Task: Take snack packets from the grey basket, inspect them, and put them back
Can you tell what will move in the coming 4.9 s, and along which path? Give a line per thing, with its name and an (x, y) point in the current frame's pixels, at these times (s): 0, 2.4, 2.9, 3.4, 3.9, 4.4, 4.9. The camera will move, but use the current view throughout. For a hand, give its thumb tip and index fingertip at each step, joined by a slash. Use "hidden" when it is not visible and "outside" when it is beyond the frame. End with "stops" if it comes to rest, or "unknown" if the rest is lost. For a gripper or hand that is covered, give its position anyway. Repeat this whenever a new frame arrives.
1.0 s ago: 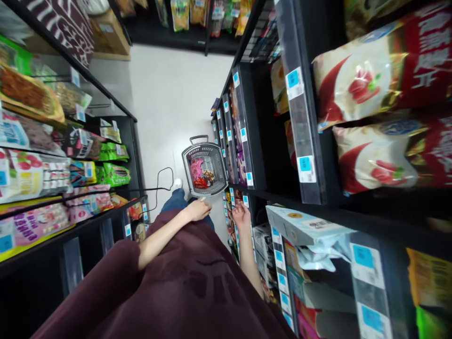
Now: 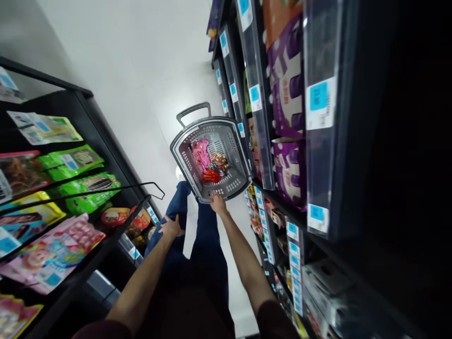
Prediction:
right hand: (211, 201)/(207, 199) outside outside outside outside outside outside

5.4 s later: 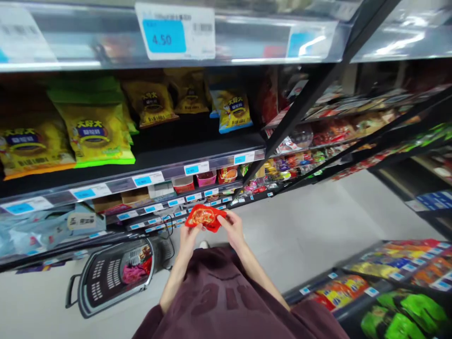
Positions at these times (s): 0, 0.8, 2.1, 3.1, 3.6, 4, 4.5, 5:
red snack packet: (206, 218) (232, 225) (229, 227) (230, 230) (230, 233) (226, 230) (227, 231) (226, 226)
left hand: (202, 224)/(203, 226) (233, 238)/(234, 239) (230, 240)/(229, 230) (220, 232)/(221, 239) (220, 232)/(217, 243) (218, 232)/(217, 238) (219, 231)/(218, 239) (220, 231)/(218, 230)
right hand: (219, 217)/(219, 217) (234, 220)/(228, 219) (241, 219)/(233, 216) (237, 222)/(231, 228) (238, 225)/(231, 227) (234, 221)/(228, 226) (234, 223)/(229, 226) (235, 218)/(229, 219)

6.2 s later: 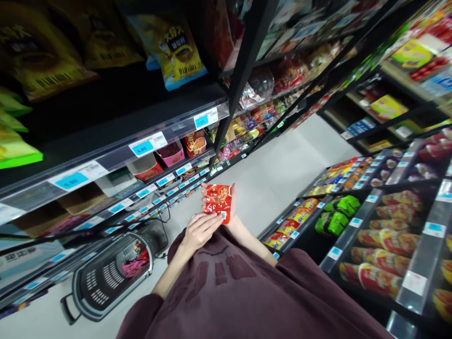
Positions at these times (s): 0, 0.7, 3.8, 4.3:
red snack packet: (218, 202) (219, 203) (215, 205) (199, 202)
left hand: (213, 226)/(224, 221) (211, 227)/(220, 221) (209, 224)/(216, 218) (199, 213)/(197, 211)

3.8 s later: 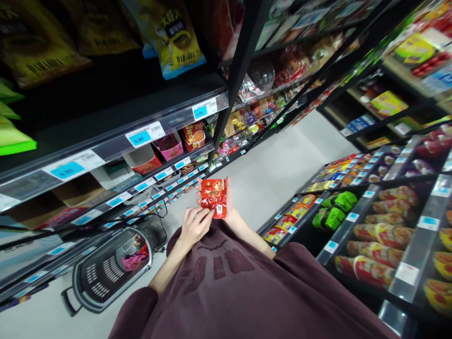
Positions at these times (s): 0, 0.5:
red snack packet: (214, 198) (198, 195)
left hand: (208, 217)/(215, 211) (197, 206)/(196, 204)

